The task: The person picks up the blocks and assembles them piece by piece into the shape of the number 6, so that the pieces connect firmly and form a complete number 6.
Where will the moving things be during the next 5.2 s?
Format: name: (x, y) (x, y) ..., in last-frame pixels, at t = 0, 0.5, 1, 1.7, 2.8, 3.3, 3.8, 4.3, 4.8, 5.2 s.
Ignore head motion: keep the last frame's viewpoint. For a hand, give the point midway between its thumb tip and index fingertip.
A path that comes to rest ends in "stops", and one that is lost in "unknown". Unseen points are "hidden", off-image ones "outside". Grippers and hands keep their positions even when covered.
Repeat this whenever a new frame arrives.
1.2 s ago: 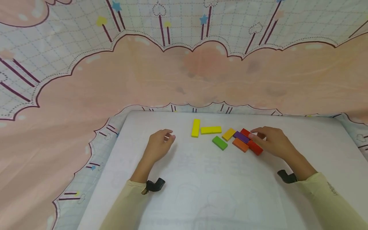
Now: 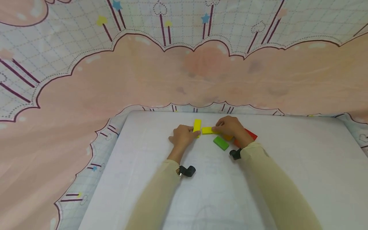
long yellow block: (197, 128) (197, 130) (190, 141) (188, 147) stops
long yellow block: (211, 131) (211, 131) (212, 132) (200, 135) (198, 128) (197, 129) stops
left hand: (192, 130) (190, 132) (186, 144) (183, 141) (187, 144) stops
right hand: (211, 128) (210, 132) (208, 127) (198, 127) (198, 122) (196, 123) (195, 125) stops

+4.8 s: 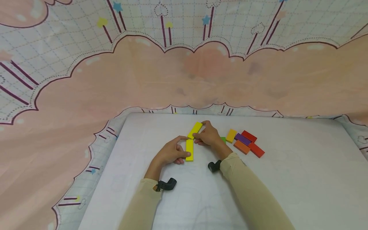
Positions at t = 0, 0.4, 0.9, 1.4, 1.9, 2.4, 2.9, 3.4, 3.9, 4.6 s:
green block: (223, 140) (223, 140) (223, 140) (223, 140) (223, 140) (226, 141) (229, 140) (230, 140) (224, 145) (217, 156)
right hand: (193, 129) (193, 129) (193, 128) (195, 127) (206, 134) (219, 139) (222, 142) (222, 143) (214, 146) (208, 157)

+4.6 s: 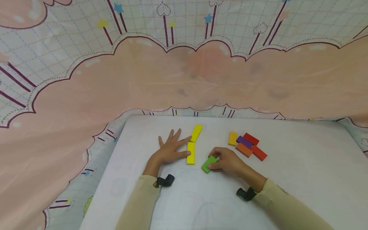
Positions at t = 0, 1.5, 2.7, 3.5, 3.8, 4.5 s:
green block: (209, 164) (204, 164) (201, 167) stops

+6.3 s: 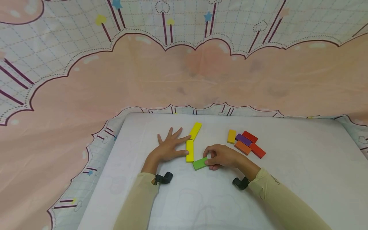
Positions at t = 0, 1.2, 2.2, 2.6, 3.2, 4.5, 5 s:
short amber-yellow block: (232, 136) (232, 136) (232, 135) (231, 139) (225, 149) (221, 162) (219, 163)
right hand: (200, 161) (223, 133) (228, 137) (228, 136) (220, 145) (214, 162) (213, 164)

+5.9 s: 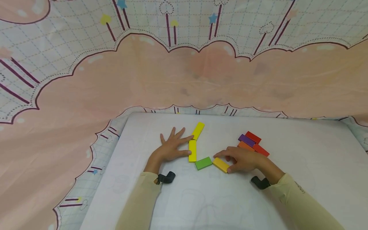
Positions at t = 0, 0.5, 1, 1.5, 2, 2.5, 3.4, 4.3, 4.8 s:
right hand: (216, 165) (216, 164) (216, 164) (217, 164) (217, 163) (217, 163) (216, 163) (236, 151) (253, 149)

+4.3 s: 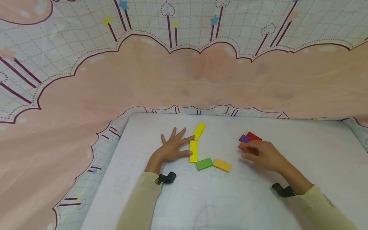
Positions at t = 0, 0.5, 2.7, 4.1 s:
red block: (262, 151) (261, 150) (249, 170) (233, 182)
right hand: (237, 153) (254, 151) (243, 164) (230, 178)

